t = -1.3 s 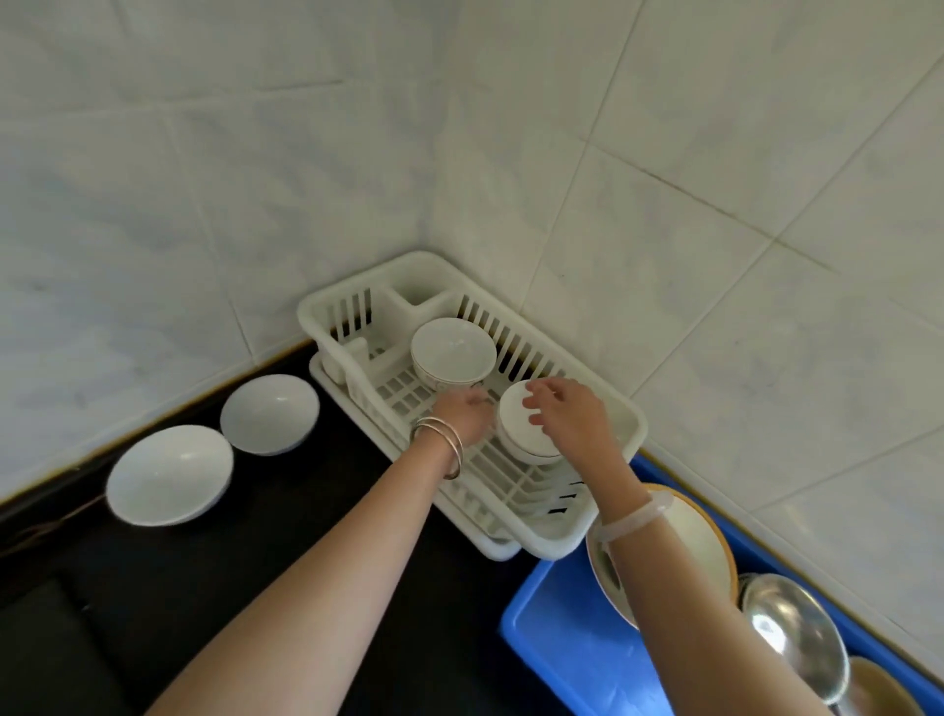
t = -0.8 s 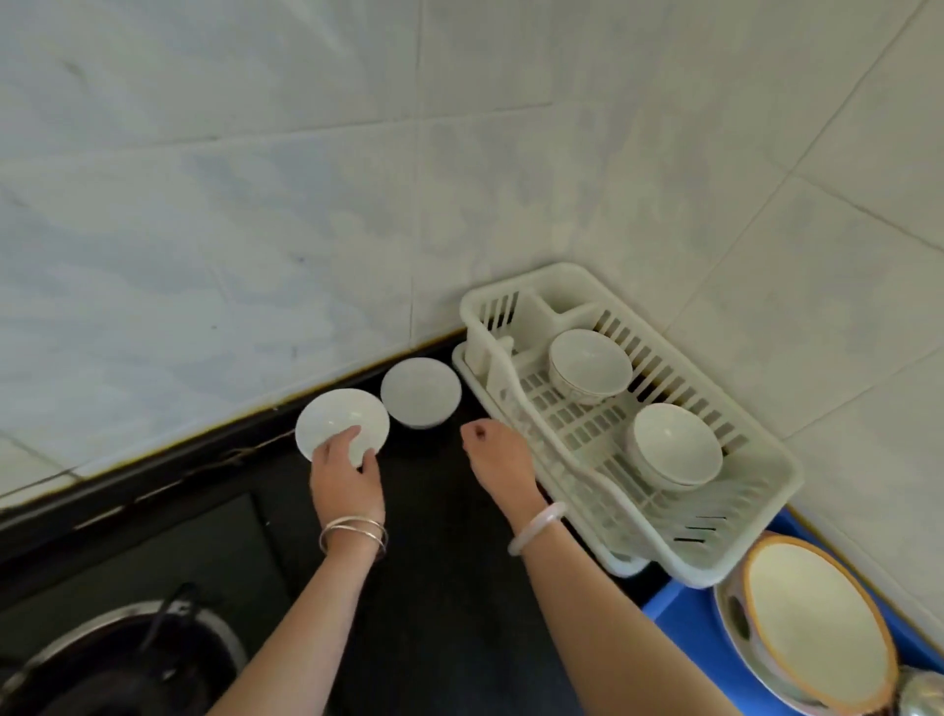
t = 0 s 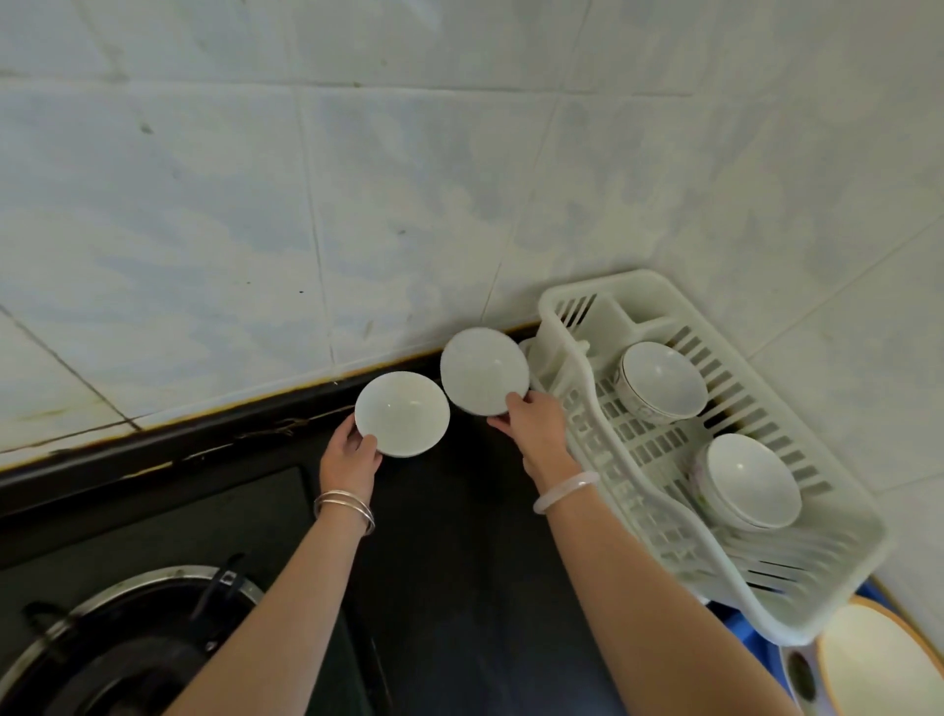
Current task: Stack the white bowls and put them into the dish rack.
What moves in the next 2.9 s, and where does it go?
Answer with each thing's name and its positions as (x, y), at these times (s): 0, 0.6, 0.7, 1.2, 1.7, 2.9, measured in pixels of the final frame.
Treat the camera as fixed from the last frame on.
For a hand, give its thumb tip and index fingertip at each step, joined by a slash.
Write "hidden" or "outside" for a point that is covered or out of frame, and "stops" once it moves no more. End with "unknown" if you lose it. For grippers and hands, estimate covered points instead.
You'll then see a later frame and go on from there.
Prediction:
white bowl: (403, 413) (402, 421) (401, 421) (408, 421) (590, 383) (651, 456)
white bowl: (484, 371) (407, 406) (405, 406) (409, 410) (598, 371) (662, 448)
left hand: (375, 439)/(357, 413) (369, 429)/(360, 412) (364, 427)/(356, 414) (370, 411)/(365, 396) (552, 360)/(553, 347) (650, 426)/(631, 413)
right hand: (506, 398)/(505, 394) (447, 408)/(448, 416) (445, 411)/(445, 418) (446, 419)/(437, 399) (641, 401)/(630, 378) (694, 477)/(694, 483)

